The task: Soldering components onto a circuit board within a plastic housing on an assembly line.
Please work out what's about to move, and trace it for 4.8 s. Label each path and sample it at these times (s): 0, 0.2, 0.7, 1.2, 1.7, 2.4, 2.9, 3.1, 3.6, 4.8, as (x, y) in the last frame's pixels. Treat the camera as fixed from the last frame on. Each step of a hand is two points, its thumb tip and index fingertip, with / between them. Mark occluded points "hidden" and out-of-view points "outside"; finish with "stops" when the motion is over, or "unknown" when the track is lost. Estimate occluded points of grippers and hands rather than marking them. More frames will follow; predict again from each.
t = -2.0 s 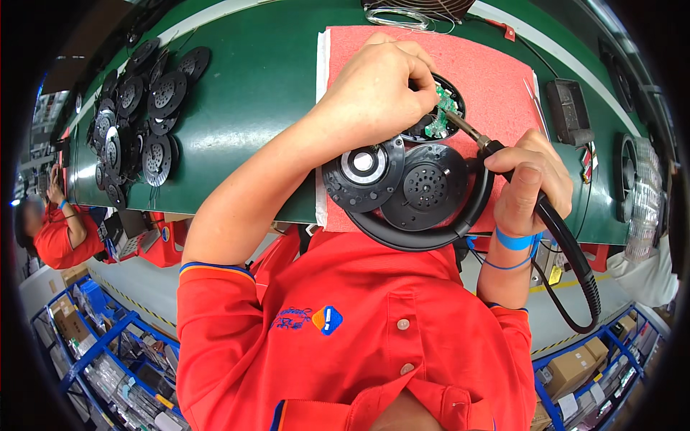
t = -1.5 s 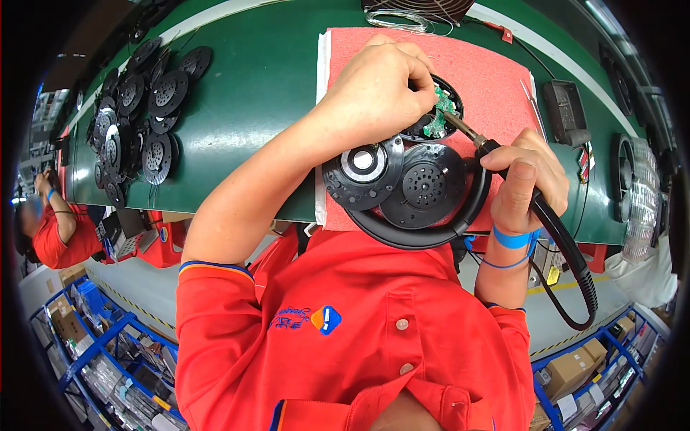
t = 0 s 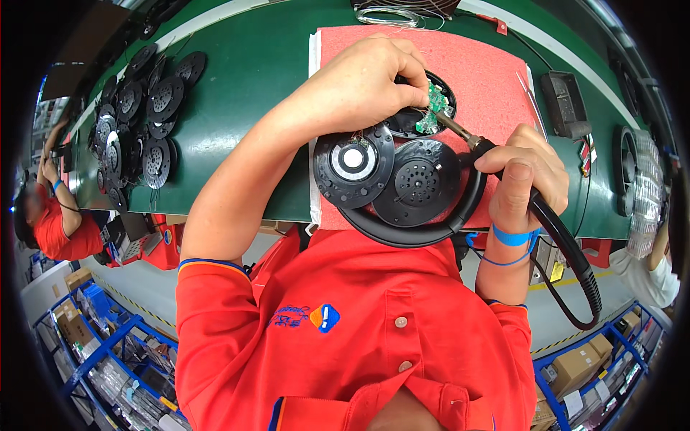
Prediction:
soldering iron with black handle: (502, 163) (504, 163) (507, 164) (503, 162) (502, 163) (504, 165) (510, 164) (514, 163) (533, 166) (527, 165)

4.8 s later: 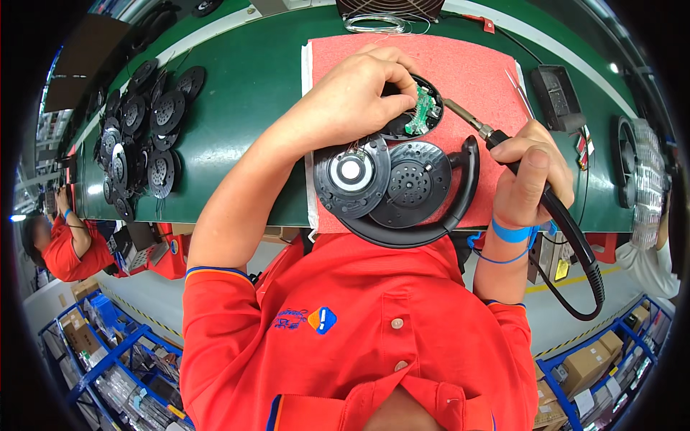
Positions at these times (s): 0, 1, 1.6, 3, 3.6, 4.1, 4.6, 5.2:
soldering iron with black handle: (515, 159) (491, 163) (533, 143) (614, 69) (576, 116) (512, 140) (477, 105) (468, 102)
black headphones with open earcup and circuit board: (408, 170) (407, 171) (408, 173) (594, 26) hidden hidden hidden hidden
left hand: (411, 100)/(403, 96) (411, 103)/(404, 98) (411, 103)/(408, 98) (152, 33)/(150, 25) (366, 118)/(359, 101) (428, 100)/(426, 92) (178, 75)/(177, 70) (175, 74)/(179, 70)
right hand: (529, 145)/(504, 154) (485, 143)/(473, 157) (524, 158)/(515, 133) (608, 60)/(611, 48) (533, 140)/(548, 125) (476, 147)/(483, 123) (464, 126)/(456, 109) (456, 119)/(450, 111)

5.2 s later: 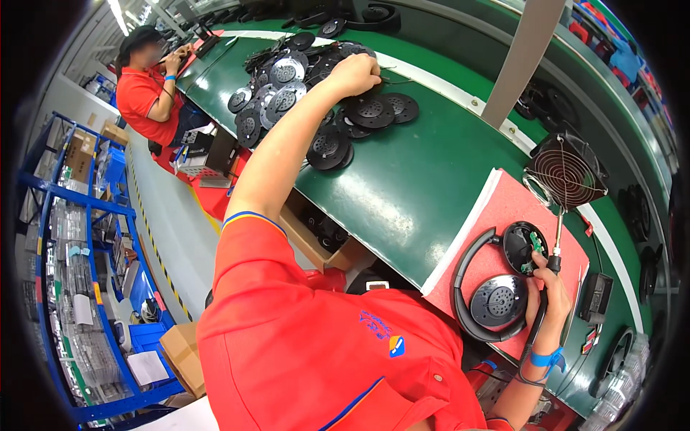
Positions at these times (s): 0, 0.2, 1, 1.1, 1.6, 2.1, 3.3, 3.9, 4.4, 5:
soldering iron with black handle: (551, 275) (550, 273) (572, 294) (571, 294) (575, 278) (563, 273) (580, 310) (555, 313) stops
black perforated speaker disc with wires: (354, 58) (349, 56) (474, 268) (474, 270) (482, 267) (479, 263) (457, 263) stops
left hand: (373, 79)/(375, 78) (368, 75)/(370, 75) (533, 270)/(527, 268) (533, 275)/(529, 273) (547, 261)/(544, 261) (547, 252)/(542, 249) (526, 246)/(525, 242) stops
right hand: (536, 280)/(540, 274) (534, 279)/(539, 274) (542, 287)/(562, 277) (543, 287)/(562, 279) (549, 267)/(567, 262) (536, 269)/(554, 260) (577, 314)/(579, 295) (563, 306)/(548, 308) (561, 302)/(548, 305) (569, 310)/(550, 309)

